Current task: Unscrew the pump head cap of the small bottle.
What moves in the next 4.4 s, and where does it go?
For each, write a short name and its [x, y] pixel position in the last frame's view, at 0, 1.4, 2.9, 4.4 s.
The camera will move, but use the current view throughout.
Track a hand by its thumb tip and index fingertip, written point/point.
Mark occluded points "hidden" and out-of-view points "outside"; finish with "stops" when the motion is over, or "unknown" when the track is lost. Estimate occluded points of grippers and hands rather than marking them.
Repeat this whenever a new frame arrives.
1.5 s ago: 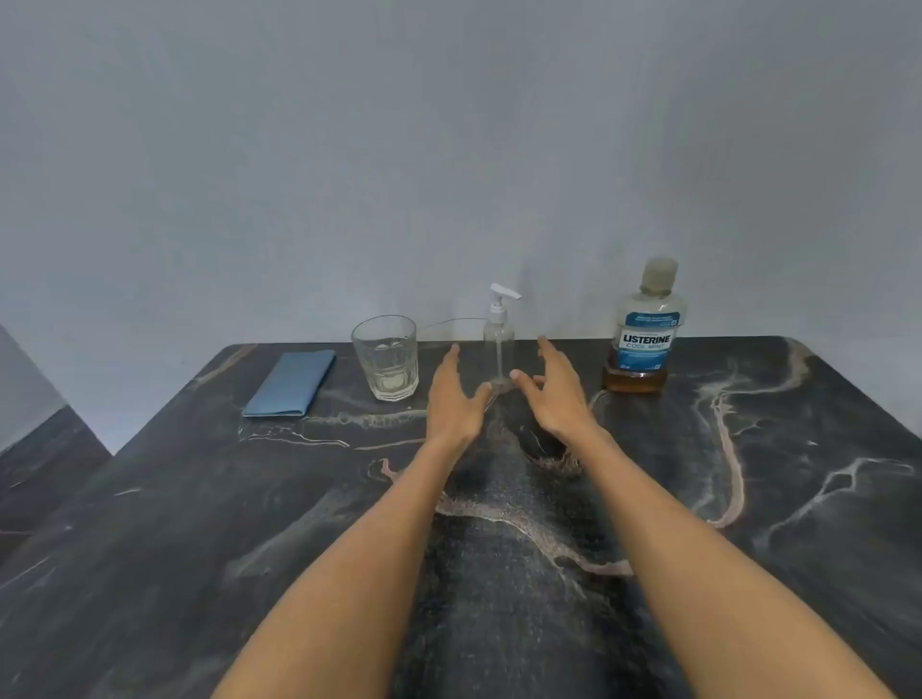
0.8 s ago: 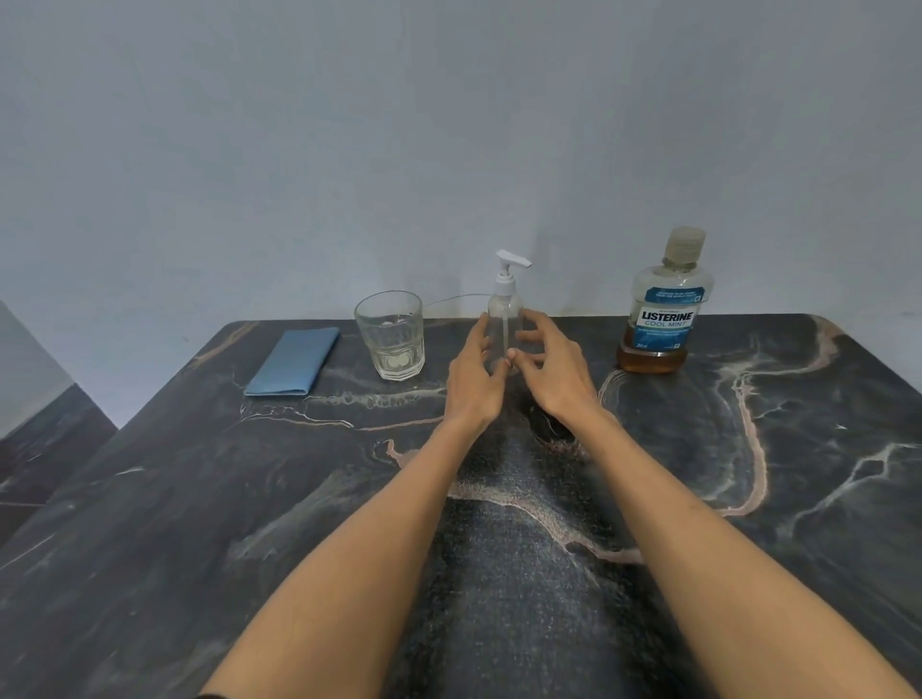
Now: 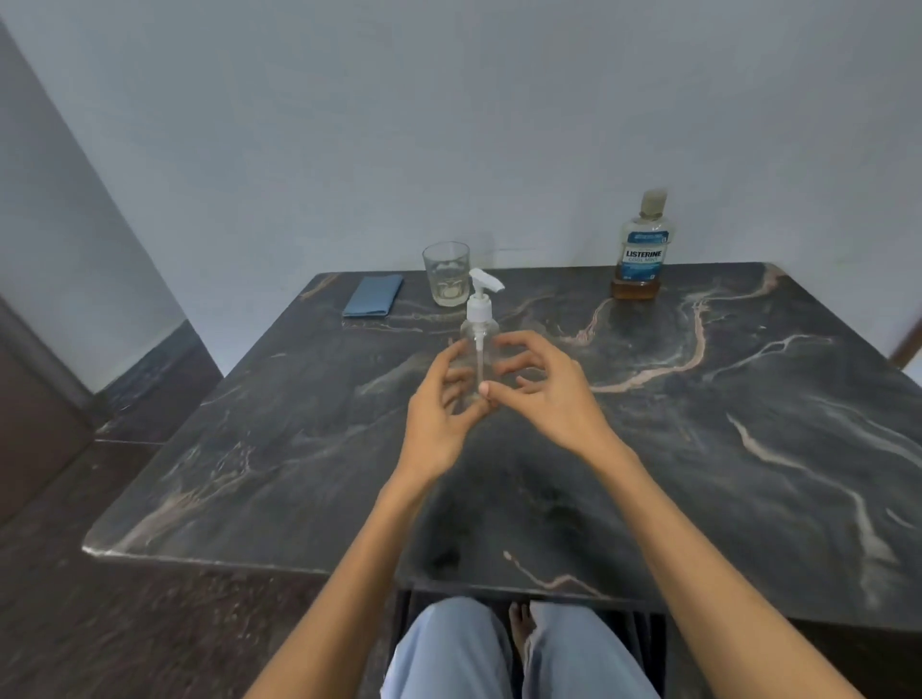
small clear plastic bottle: [480, 360] [461, 440] stops
white pump head with dip tube: [480, 303] [455, 386] stops
left hand: [498, 394]/[470, 340] [465, 460]/[454, 418] [464, 460]/[454, 414] [463, 456]/[461, 411]
right hand: [478, 388]/[489, 343] [442, 451]/[470, 404] [473, 388]/[474, 360] [437, 390]/[462, 385]

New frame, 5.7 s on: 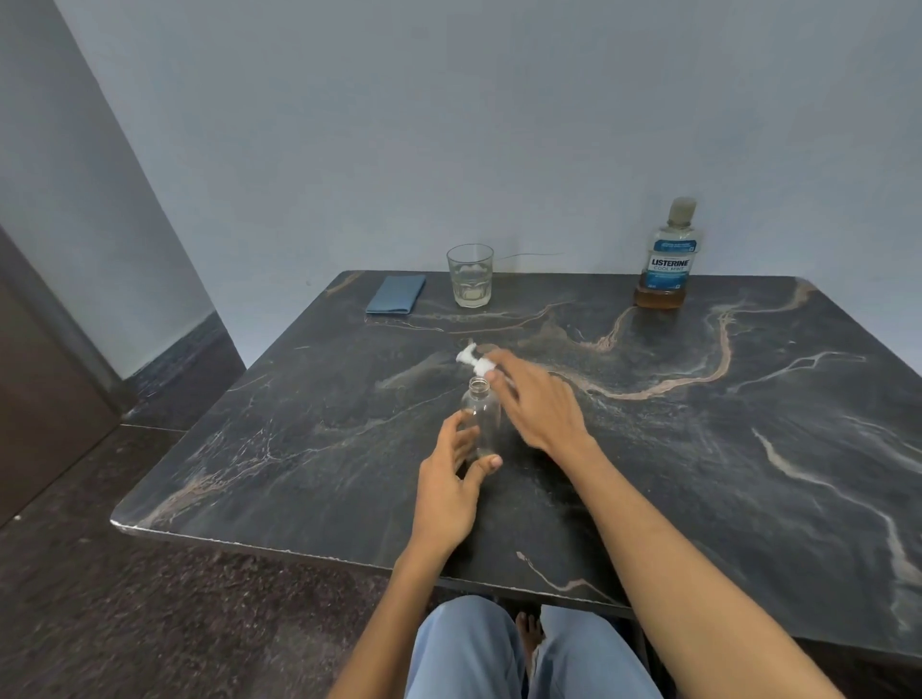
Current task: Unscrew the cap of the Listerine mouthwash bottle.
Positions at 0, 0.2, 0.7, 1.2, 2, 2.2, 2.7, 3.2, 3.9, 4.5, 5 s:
white pump head with dip tube: [481, 366] [467, 382] [454, 410] stops
Listerine mouthwash bottle: [667, 267] [667, 267] [667, 267] [667, 267] [667, 267] [667, 267] [667, 267] [667, 267] [681, 258] [763, 317] [699, 427]
translucent mouthwash cap: [681, 212] [681, 212] [681, 212] [681, 212] [681, 212] [681, 212] [681, 212] [681, 212] [692, 199] [794, 215] [715, 345]
left hand: [496, 457]/[474, 411] [499, 460]/[479, 412] [507, 453]/[488, 414] [507, 460]/[486, 420] [487, 430]/[439, 405] [494, 454]/[459, 421] [691, 301]/[659, 286] [658, 273]/[622, 253] [672, 254]/[660, 249] [771, 310]/[745, 288] [700, 424]/[689, 393]
right hand: [491, 369]/[489, 356] [480, 389]/[486, 383] [472, 412]/[474, 402] [471, 410]/[477, 405] [521, 393]/[533, 348] [605, 369]/[622, 327] [722, 284]/[751, 263] [685, 258]/[709, 249] [697, 254]/[698, 246] [786, 318]/[782, 298] [722, 431]/[717, 405]

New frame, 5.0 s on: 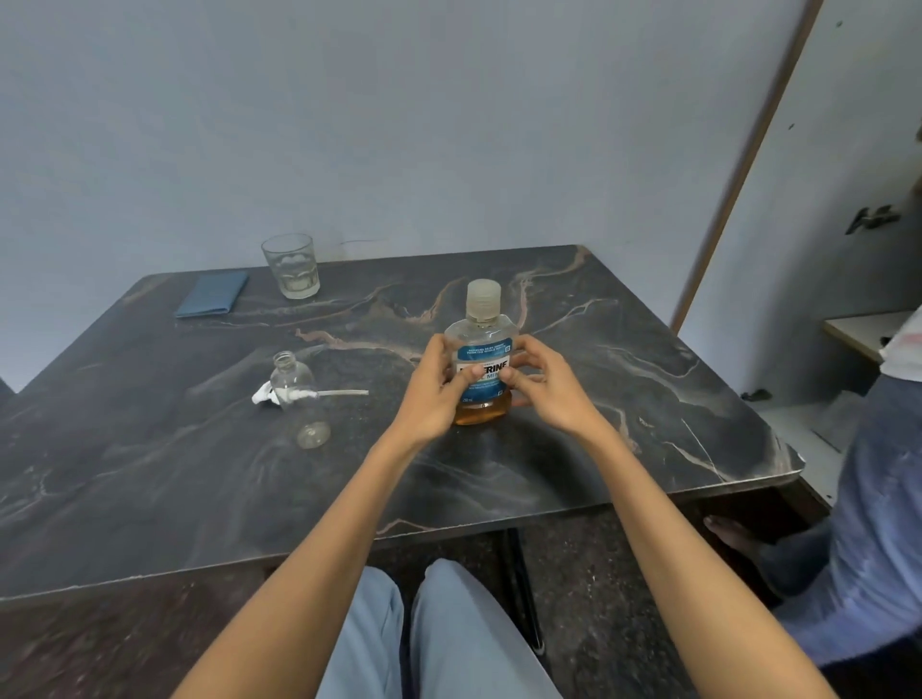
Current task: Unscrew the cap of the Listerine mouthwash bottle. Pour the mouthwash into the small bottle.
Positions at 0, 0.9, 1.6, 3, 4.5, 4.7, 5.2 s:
Listerine mouthwash bottle: [483, 369] [479, 370] [478, 371] [463, 375] stops
translucent mouthwash cap: [483, 298] [482, 299] [476, 300] [461, 287] hidden [538, 400] [538, 400]
left hand: [480, 365]/[471, 342] [479, 378]/[467, 335] [477, 380]/[467, 338] [462, 383]/[453, 345] [462, 385]/[451, 350] [461, 385]/[453, 355] [440, 403]/[428, 363]
right hand: [500, 369]/[497, 349] [526, 290]/[515, 276] [452, 311]/[460, 293] [468, 315]/[429, 310] [465, 359]/[501, 313] [462, 338]/[478, 313] [473, 352]/[463, 346]

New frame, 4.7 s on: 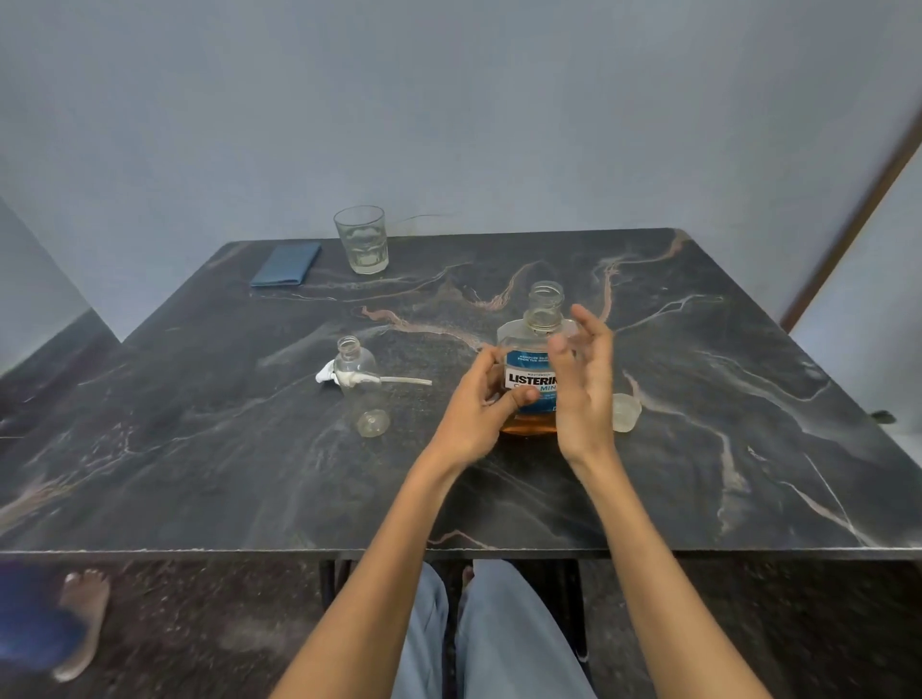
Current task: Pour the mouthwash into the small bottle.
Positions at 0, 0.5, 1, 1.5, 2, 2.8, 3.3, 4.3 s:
Listerine mouthwash bottle: [534, 375] [539, 376] [541, 375] [544, 373] [526, 369] [449, 348] [448, 349] [446, 339]
left hand: [535, 388]/[529, 353] [511, 407]/[500, 360] [399, 392]/[304, 349] [397, 406]/[367, 374] stops
right hand: [544, 338]/[565, 309] [556, 356]/[543, 345] [492, 403]/[546, 352] [490, 401]/[545, 352] [476, 384]/[532, 339] [438, 386]/[447, 319] [449, 388]/[453, 318] [453, 372]/[448, 309]

